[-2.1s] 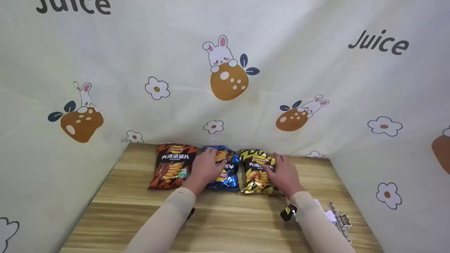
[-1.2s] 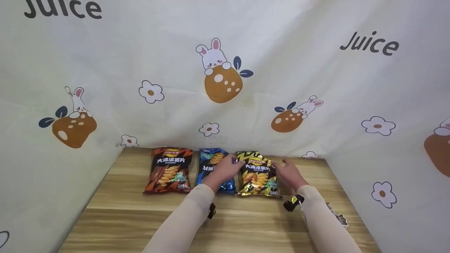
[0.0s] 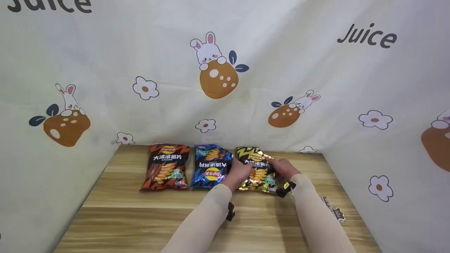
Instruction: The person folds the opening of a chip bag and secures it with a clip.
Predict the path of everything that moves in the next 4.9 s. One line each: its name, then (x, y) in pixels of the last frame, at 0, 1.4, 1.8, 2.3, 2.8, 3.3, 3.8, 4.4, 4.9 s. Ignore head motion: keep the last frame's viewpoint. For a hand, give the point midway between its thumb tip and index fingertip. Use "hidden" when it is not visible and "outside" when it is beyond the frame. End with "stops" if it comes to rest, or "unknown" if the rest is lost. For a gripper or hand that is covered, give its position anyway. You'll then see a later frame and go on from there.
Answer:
yellow and black chip bag: (256, 170) (258, 168) (258, 168) (258, 164) (258, 161) (255, 162) (250, 162) (242, 165) (235, 167)
left hand: (239, 162) (243, 163) (244, 162) (248, 159) (247, 156) (245, 156) (242, 158) (233, 163) (228, 164)
right hand: (265, 166) (261, 164) (262, 163) (263, 160) (263, 158) (260, 156) (256, 157) (248, 159) (241, 162)

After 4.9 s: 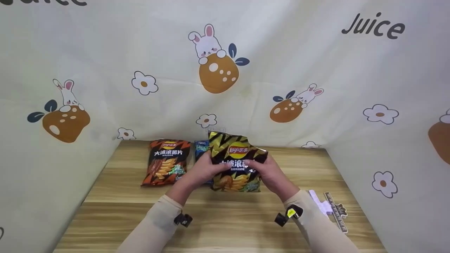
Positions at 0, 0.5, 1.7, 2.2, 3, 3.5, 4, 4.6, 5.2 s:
yellow and black chip bag: (236, 163) (231, 164) (233, 175) (232, 180) stops
left hand: (228, 160) (224, 161) (224, 172) (225, 176) (225, 179) (222, 177) (223, 169) (227, 167) (227, 169)
right hand: (242, 158) (236, 162) (236, 174) (236, 178) (237, 181) stops

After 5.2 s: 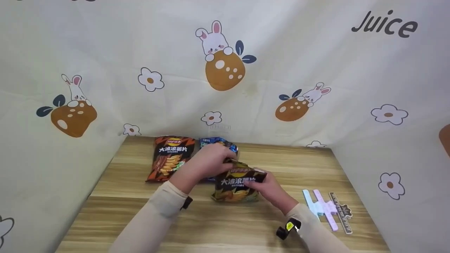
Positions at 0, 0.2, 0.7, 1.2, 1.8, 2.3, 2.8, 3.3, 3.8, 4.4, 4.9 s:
left hand: (231, 167) (231, 167) (231, 166) (231, 167) (233, 166) (241, 167) stops
right hand: (241, 180) (242, 180) (255, 176) (259, 177) (259, 177) (260, 177) (259, 177) (260, 177) (260, 178) stops

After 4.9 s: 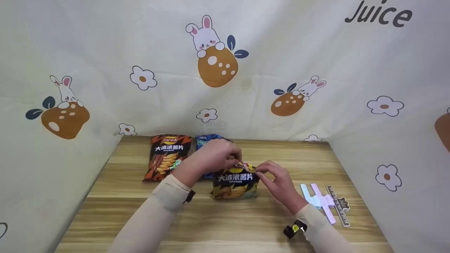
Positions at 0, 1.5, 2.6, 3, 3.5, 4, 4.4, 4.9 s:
right hand: (253, 175) (254, 174) (254, 174) (275, 177) (307, 189) (310, 199) (308, 205) (308, 203)

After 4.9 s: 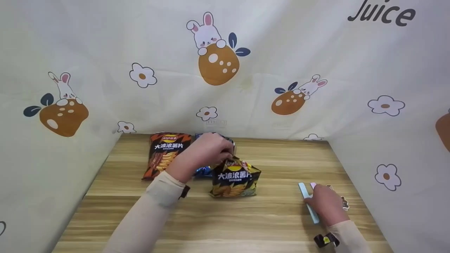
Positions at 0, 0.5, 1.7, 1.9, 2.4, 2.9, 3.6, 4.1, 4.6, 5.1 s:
light blue bag clip: (309, 202) (307, 202) (293, 183) (290, 179) (281, 174) (267, 168) (254, 165) (254, 165) (254, 167) (255, 170)
right hand: (307, 202) (309, 199) (292, 182) (288, 179) (282, 173) (268, 170) (255, 167) (254, 166) (254, 167) (255, 170)

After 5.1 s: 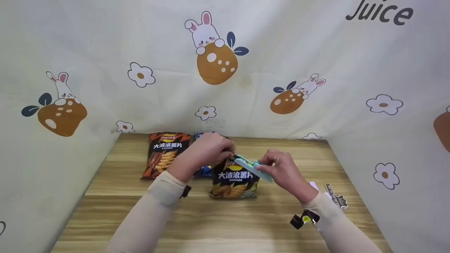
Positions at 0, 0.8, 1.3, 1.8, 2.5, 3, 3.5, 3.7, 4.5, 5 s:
light blue bag clip: (253, 169) (252, 165) (252, 165) (252, 165) (248, 163) stops
left hand: (231, 158) (232, 158) (225, 152) (225, 151) (226, 152) (227, 153) (227, 152) (224, 154) (224, 186) (223, 193)
right hand: (254, 169) (252, 164) (252, 164) (253, 164) (249, 162) stops

